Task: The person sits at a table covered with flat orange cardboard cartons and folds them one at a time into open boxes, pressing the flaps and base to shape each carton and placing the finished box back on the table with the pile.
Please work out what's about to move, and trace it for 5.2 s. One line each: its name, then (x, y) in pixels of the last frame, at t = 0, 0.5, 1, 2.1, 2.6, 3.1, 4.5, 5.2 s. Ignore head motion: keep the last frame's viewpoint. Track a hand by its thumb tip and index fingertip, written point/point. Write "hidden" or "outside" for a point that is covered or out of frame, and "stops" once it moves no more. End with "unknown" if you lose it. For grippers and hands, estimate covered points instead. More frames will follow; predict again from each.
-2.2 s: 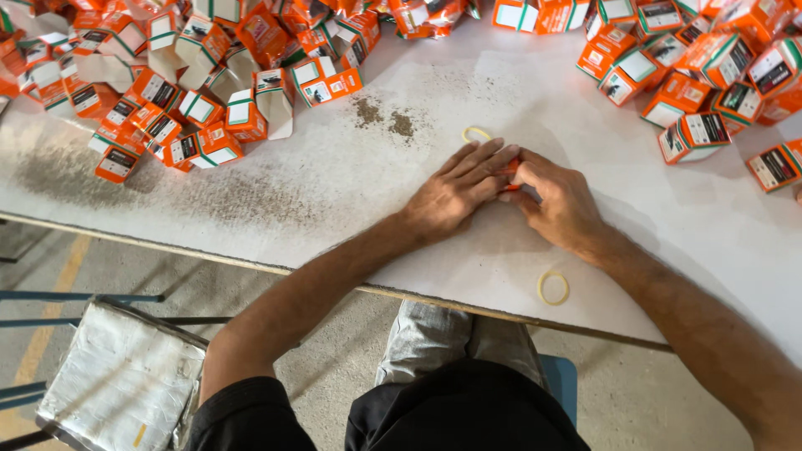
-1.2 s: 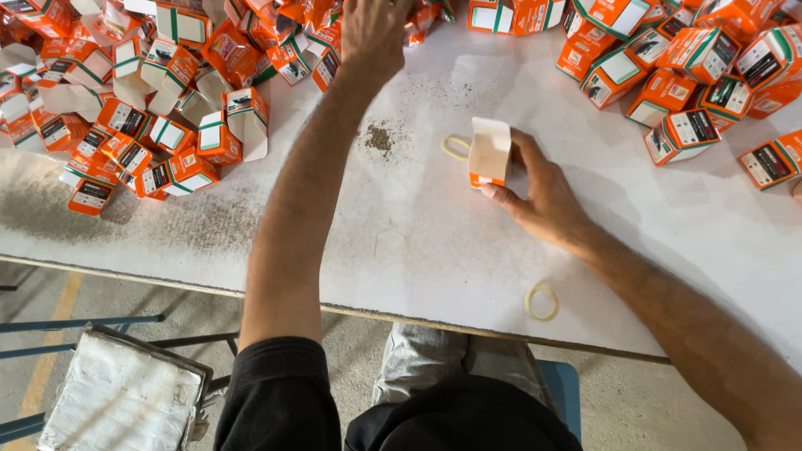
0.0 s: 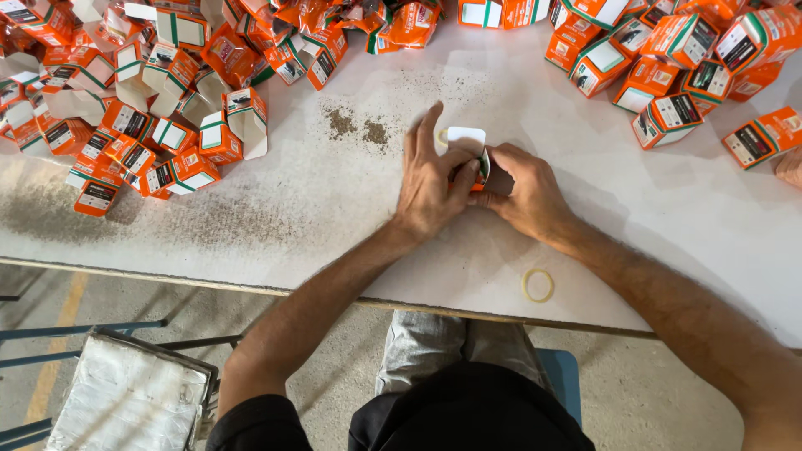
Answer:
orange cardboard carton: (470, 165) (464, 168) (471, 176) (641, 39) (639, 25) stops
orange cardboard carton: (247, 119) (247, 119) (247, 119) (252, 108) (479, 161) stops
orange cardboard carton: (219, 138) (219, 138) (219, 138) (219, 138) (437, 107) (353, 71) stops
left hand: (471, 169)/(469, 153) (460, 163)/(466, 157) (459, 170)/(469, 143) (284, 108)/(232, 76) (466, 175)/(480, 128) unknown
right hand: (465, 201)/(473, 153) (474, 198)/(473, 167) (474, 196)/(485, 165) (516, 137)/(566, 77) (484, 179)/(497, 119) (482, 194)/(494, 145) (480, 201)/(485, 160) (481, 194)/(481, 161)

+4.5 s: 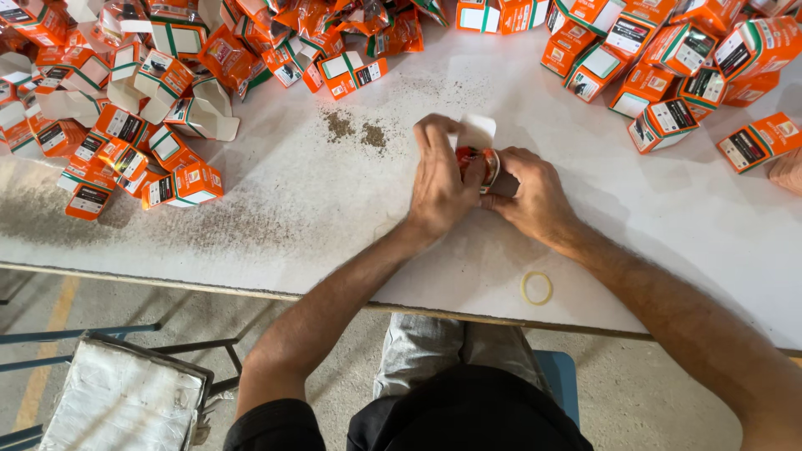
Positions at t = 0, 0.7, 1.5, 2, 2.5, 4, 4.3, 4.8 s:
orange cardboard carton: (476, 163) (473, 168) (471, 173) (475, 168) (608, 40) (532, 106) stops
orange cardboard carton: (351, 73) (351, 73) (351, 73) (351, 73) (459, 107) (464, 171) (464, 162) (457, 167)
orange plastic packet: (399, 35) (399, 35) (399, 35) (399, 35) (399, 35) (469, 177) (472, 165) (460, 173)
left hand: (478, 159)/(460, 126) (466, 157)/(466, 160) (473, 185)/(471, 169) (459, 190)/(472, 170) (448, 128)/(453, 94) (469, 193)/(471, 156) (465, 167)/(464, 146) (450, 163)/(454, 157)
right hand: (477, 204)/(482, 162) (477, 196)/(478, 163) (474, 196)/(501, 159) (485, 186)/(490, 174) (502, 140)/(492, 127) (471, 196)/(471, 152) (469, 195)/(471, 151) (469, 194)/(465, 157)

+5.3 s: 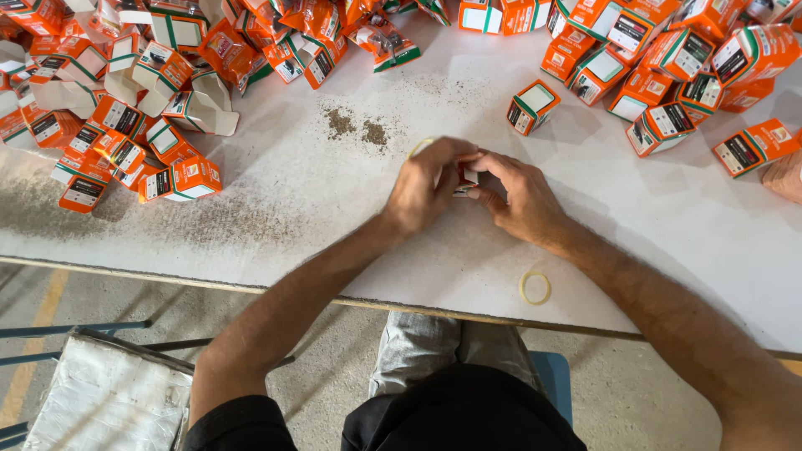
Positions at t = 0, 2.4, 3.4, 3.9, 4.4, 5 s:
orange cardboard carton: (465, 178) (527, 102) stops
orange cardboard carton: hidden (487, 154) (461, 201) (464, 177) (456, 181) (461, 183)
left hand: (454, 166)/(466, 148) (428, 53)/(440, 4) (449, 207)/(447, 179) (467, 180)/(463, 166) (460, 178)/(451, 169) (460, 175)/(464, 163)
right hand: (470, 194)/(478, 173) (501, 170)/(478, 155) (456, 215)/(466, 174) (453, 216)/(467, 175) (457, 210)/(468, 168) (459, 208)/(480, 178)

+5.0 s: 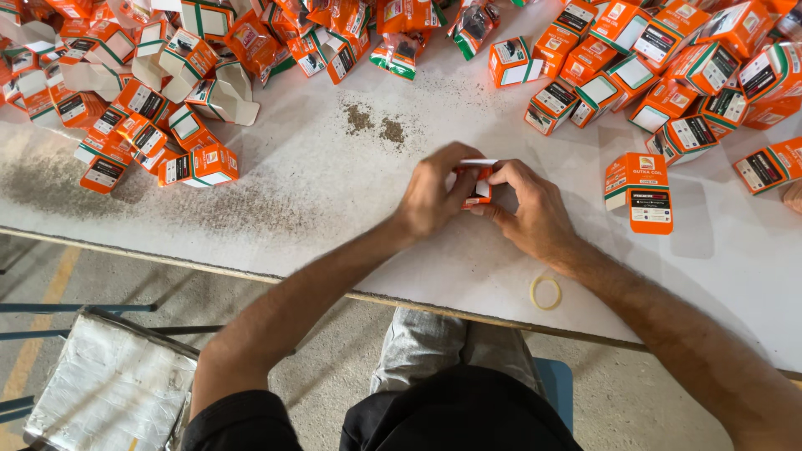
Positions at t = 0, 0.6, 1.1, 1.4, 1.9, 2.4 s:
orange cardboard carton: (477, 184) (478, 187) (624, 71) (663, 69) stops
orange cardboard carton: (638, 189) (638, 189) (618, 187) (606, 185) (509, 172) (432, 161)
orange plastic packet: (472, 26) (472, 26) (472, 26) (472, 26) (477, 33) (416, 106)
left hand: (475, 176)/(480, 165) (470, 213)/(474, 196) (460, 213)/(465, 178) (452, 195)/(459, 167) (479, 55)/(480, 15) (403, 129)/(396, 101)
right hand: (472, 210)/(495, 180) (471, 210)/(498, 166) (575, 133)/(637, 83) (572, 177)/(605, 156) (512, 188)/(517, 138) (419, 202)/(453, 136)

